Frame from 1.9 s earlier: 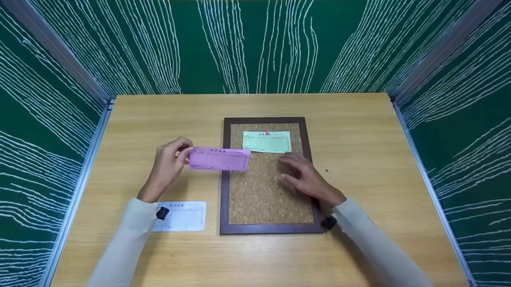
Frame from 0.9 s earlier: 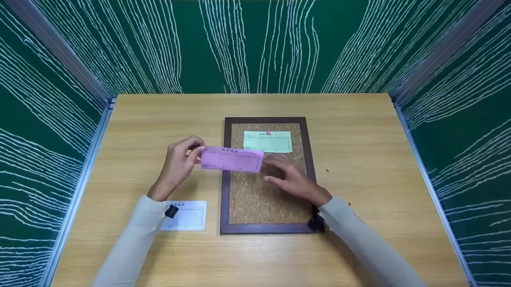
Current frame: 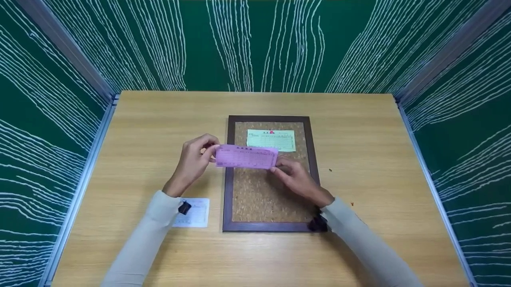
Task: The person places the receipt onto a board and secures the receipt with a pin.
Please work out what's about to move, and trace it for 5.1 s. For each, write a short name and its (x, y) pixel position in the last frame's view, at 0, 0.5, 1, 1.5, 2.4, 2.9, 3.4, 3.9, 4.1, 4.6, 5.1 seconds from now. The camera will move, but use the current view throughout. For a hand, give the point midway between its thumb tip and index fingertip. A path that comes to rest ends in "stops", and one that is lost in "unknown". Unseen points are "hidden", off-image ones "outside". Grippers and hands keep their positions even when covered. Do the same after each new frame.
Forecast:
pink paper receipt: (247, 157) (260, 157) (270, 158) (272, 158) (274, 160) (275, 160) (274, 163) stops
left hand: (230, 144) (245, 144) (255, 144) (257, 144) (260, 146) (262, 148) (262, 151) stops
right hand: (278, 166) (294, 167) (303, 169) (305, 170) (306, 172) stops

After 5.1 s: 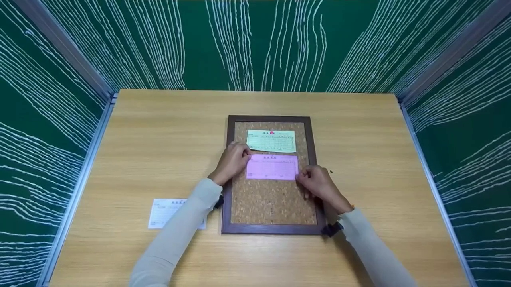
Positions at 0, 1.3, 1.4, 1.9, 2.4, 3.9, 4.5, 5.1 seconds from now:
left hand: (261, 154) (261, 154) (261, 154) (261, 154) (260, 154) (259, 159) (260, 164) (260, 164)
right hand: (308, 177) (308, 178) (309, 178) (308, 177) (315, 172) (325, 169) (333, 162) (340, 160)

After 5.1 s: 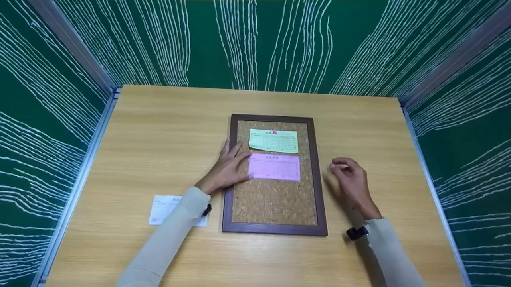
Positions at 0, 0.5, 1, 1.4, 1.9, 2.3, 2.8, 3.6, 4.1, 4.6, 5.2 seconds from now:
orange push pin: (352, 208) (352, 208) (352, 208) (352, 208) (352, 208) (352, 208) (354, 206) (354, 207) (352, 205) (343, 194) (332, 178)
right hand: (342, 162) (342, 165) (346, 170) (353, 179) (355, 186) (359, 195) (362, 204) (365, 206) (363, 202) (356, 190) (342, 177)

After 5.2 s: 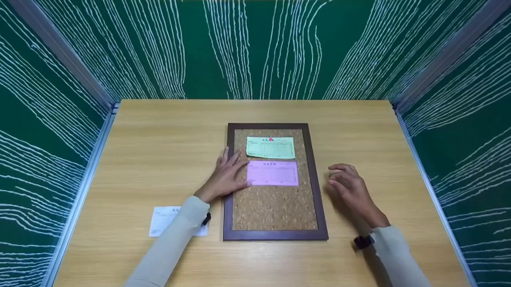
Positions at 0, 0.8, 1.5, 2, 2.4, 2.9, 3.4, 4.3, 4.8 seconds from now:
orange push pin: (328, 180) (318, 172) (309, 169) (302, 167) (299, 166) (298, 166) (296, 165) (287, 163) (281, 162)
right hand: (339, 180) (329, 172) (320, 169) (314, 167) (310, 166) (308, 166) (306, 164) (298, 163) (292, 161)

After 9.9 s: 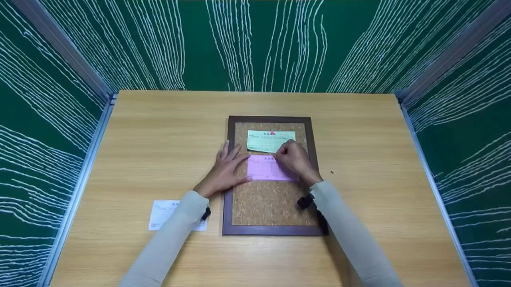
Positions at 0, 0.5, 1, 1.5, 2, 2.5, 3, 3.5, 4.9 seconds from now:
right hand: (288, 155) (286, 155) (285, 155) (284, 155) (285, 155) (294, 151) (311, 148) (321, 152) (325, 161)

